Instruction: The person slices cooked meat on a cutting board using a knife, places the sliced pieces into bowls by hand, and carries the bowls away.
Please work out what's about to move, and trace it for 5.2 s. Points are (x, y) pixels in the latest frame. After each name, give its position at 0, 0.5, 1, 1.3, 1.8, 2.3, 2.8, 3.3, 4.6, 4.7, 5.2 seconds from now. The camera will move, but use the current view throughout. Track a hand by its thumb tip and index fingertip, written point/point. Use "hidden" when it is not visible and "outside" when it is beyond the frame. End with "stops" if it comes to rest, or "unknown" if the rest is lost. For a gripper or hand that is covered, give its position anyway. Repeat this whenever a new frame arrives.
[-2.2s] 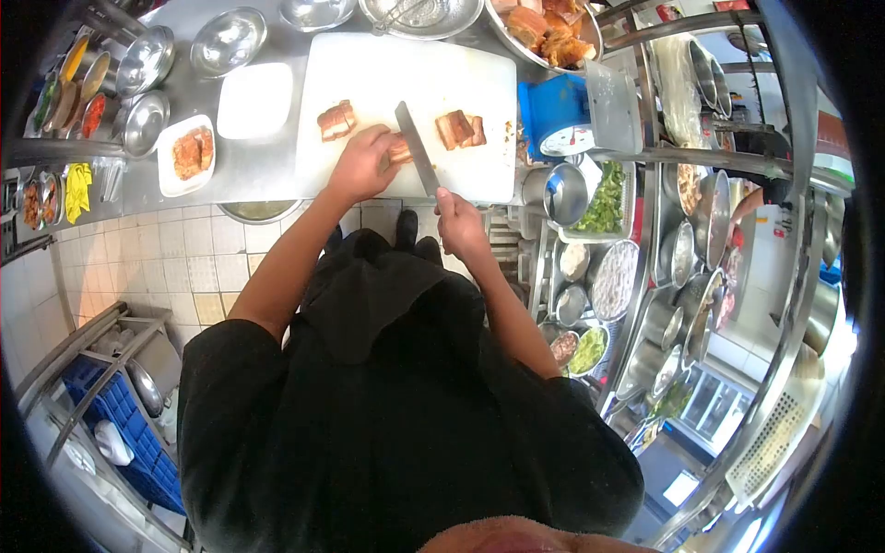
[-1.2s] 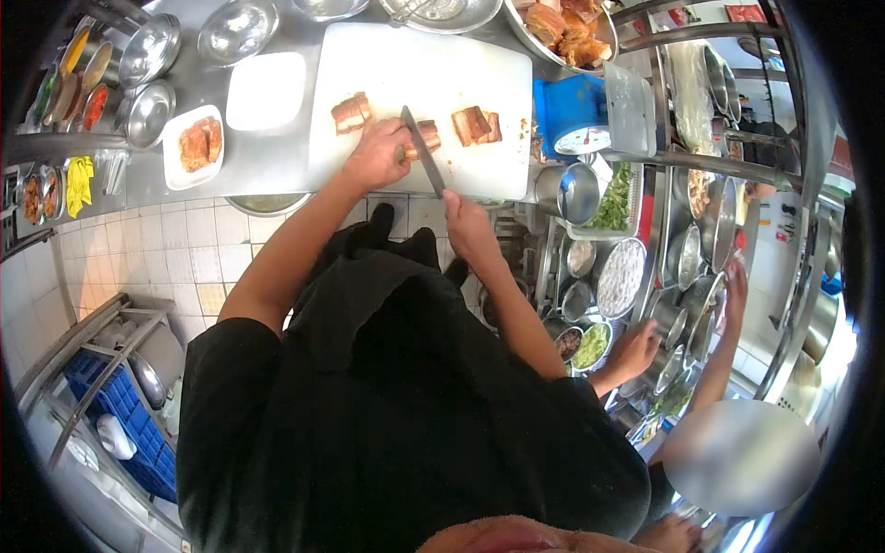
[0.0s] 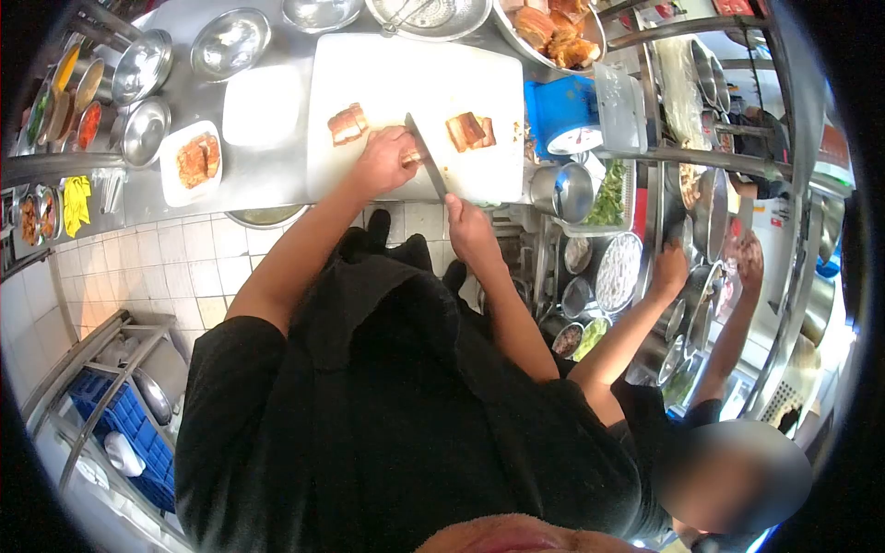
red-handled kitchen knife: (430, 165) (449, 114) (520, 153) (501, 151) (432, 140) (417, 113) (422, 150) (446, 126) (446, 103) (423, 114) (475, 119)
cooked pork belly piece: (412, 152) (403, 159) (393, 166) stops
cooked pork belly piece: (463, 131) (463, 131) (470, 124) (446, 120) (413, 136) (421, 128) (420, 128) (422, 128) (417, 133) stops
left hand: (415, 164)/(415, 147) (432, 162)/(428, 147) (482, 153)/(474, 130) (458, 113)/(452, 109) (410, 150)/(414, 127) (412, 149)/(409, 131) (404, 146)/(401, 131) (421, 142)/(414, 127) (402, 125)/(394, 124) (400, 131)/(393, 128) (439, 139)/(440, 128)
right hand: (451, 194)/(451, 208) (469, 149)/(453, 177) (525, 186)/(498, 201) (510, 189)/(485, 208) (449, 170)/(438, 198) (430, 139)/(431, 158) (435, 175)/(429, 193) (460, 155)/(452, 179) (461, 138)/(449, 155) (437, 141)/(438, 159) (486, 155)/(467, 175)

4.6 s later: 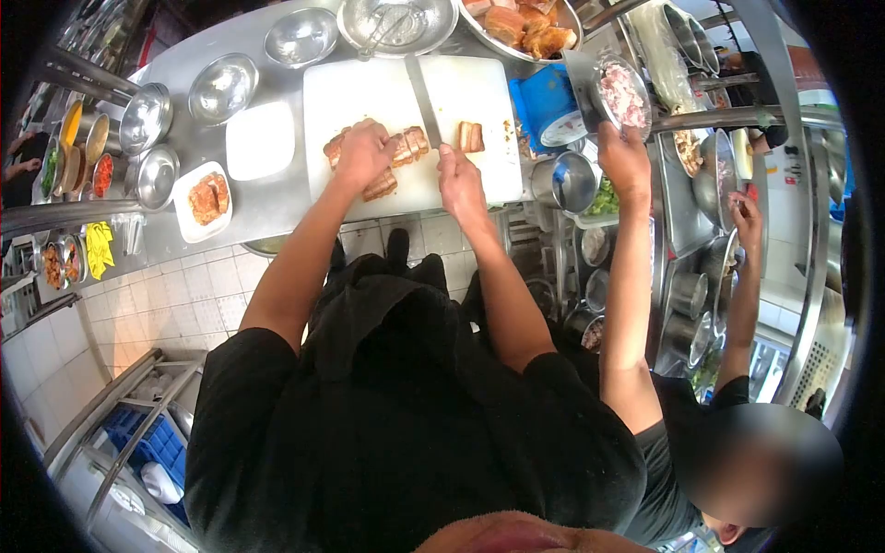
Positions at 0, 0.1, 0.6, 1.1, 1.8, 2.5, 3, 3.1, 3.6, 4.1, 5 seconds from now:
red-handled kitchen knife: (427, 113) (411, 129) (458, 124) (506, 176) (457, 153) (451, 140) (445, 141) (443, 137) (469, 152) (457, 128) (487, 146)
cooked pork belly piece: (472, 137) (472, 137) (472, 137) (465, 145) (454, 158) (453, 155) (456, 154) (455, 152) (460, 151) (457, 152) (431, 148)
left hand: (391, 142)/(384, 142) (390, 147)/(384, 146) (430, 150)/(429, 138) (465, 153)/(483, 143) (447, 181)/(445, 153) (444, 172)/(444, 154) (444, 176)/(442, 164) (442, 170)/(441, 156) (459, 167)/(457, 146) (457, 162)/(452, 152) (413, 162)/(418, 135)
right hand: (445, 145)/(440, 163) (427, 152)/(433, 169) (474, 158)/(461, 180) (515, 202)/(491, 220) (476, 183)/(475, 203) (471, 164)/(469, 186) (460, 168)/(460, 188) (458, 165)/(460, 184) (489, 181)/(489, 206) (474, 150)/(471, 168) (429, 164)/(427, 135)

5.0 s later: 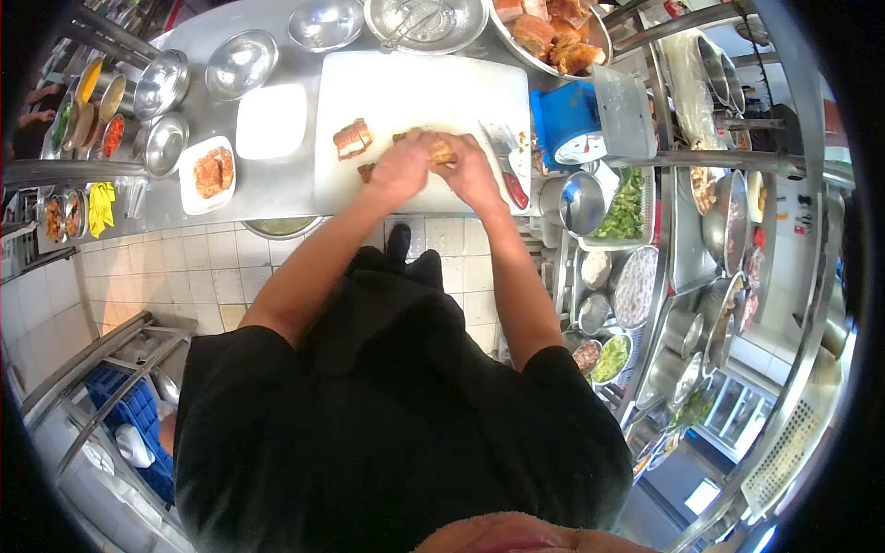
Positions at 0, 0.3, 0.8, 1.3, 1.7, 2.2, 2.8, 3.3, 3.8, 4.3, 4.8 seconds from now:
cooked pork belly piece: (368, 173) (368, 173) (379, 181) (352, 156) (353, 143) (356, 145) hidden hidden hidden hidden hidden
cooked pork belly piece: (405, 138) (413, 137) (407, 138) (407, 138) (392, 139) (408, 141) (346, 127) (293, 121) (274, 122) (258, 123) (258, 123)
cooked pork belly piece: (441, 151) (418, 149) (410, 152) (410, 152) (392, 157) (411, 157) (351, 143) (301, 135) (284, 131) (267, 127) (267, 127)
shiny steel bowl: (242, 64) (242, 64) (242, 64) (242, 64) (242, 64) (242, 64) (242, 64) (242, 64) (242, 64) (242, 64) (224, 65)
left hand: (422, 162)/(430, 136) (404, 157)/(402, 119) (378, 200)/(370, 159) (359, 172)/(354, 136) (351, 158)/(338, 121) (403, 154)/(398, 149) (333, 138)/(333, 136) (292, 132)/(302, 132) (259, 120)/(269, 118) (243, 126)/(255, 132) (213, 93)/(219, 97)
right hand: (437, 166)/(439, 137) (425, 158)/(430, 128) (389, 195)/(394, 171) (363, 171)/(366, 144) (385, 134)/(391, 118) (423, 139)/(428, 140) (363, 122)/(370, 122) (300, 107)/(309, 102) (247, 111)/(269, 100) (306, 55)/(315, 38) (298, 37)/(306, 29)

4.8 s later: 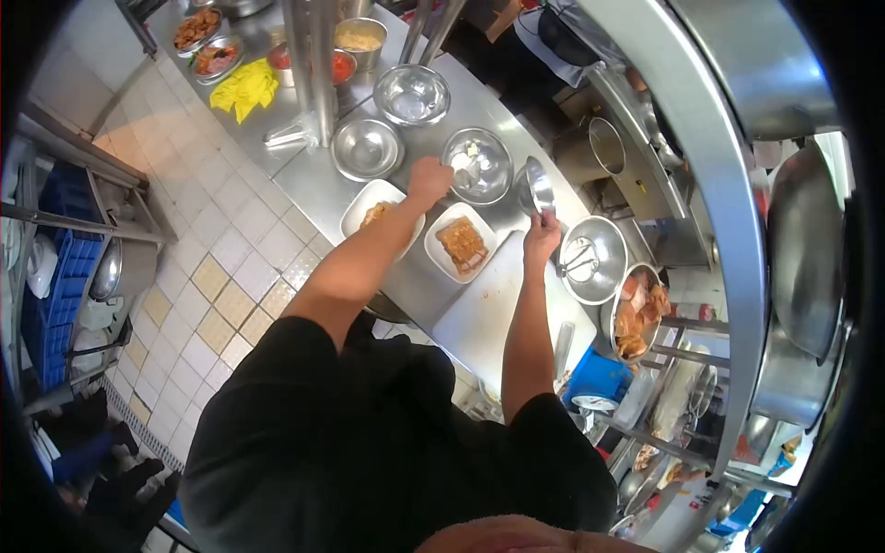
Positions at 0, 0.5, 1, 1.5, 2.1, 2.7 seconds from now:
cooked pork belly piece: (456, 235) (456, 235) (458, 238) (429, 250) (201, 147) (122, 57)
cooked pork belly piece: (466, 250) (466, 250) (467, 252) (432, 271) (196, 158) (118, 59)
white square bowl: (376, 216) (376, 216) (383, 222) (325, 228) (140, 155) (80, 95)
white square bowl: (460, 242) (460, 242) (462, 242) (434, 256) (212, 156) (127, 60)
small steel bowl: (536, 191) (416, 91) (416, 91) (416, 91) (416, 91) hidden
shiny steel bowl: (477, 166) (416, 104) hidden hidden hidden hidden
left hand: (446, 169)/(441, 173) (378, 125)/(369, 136) (352, 234)/(352, 239) (288, 240)/(296, 238) (124, 180)/(129, 176) (73, 116)/(75, 116)
right hand: (532, 211)/(539, 210) (458, 124)/(467, 110) (489, 241)/(488, 239) (465, 268)/(459, 265) (241, 155)/(241, 152) (141, 48)/(140, 53)

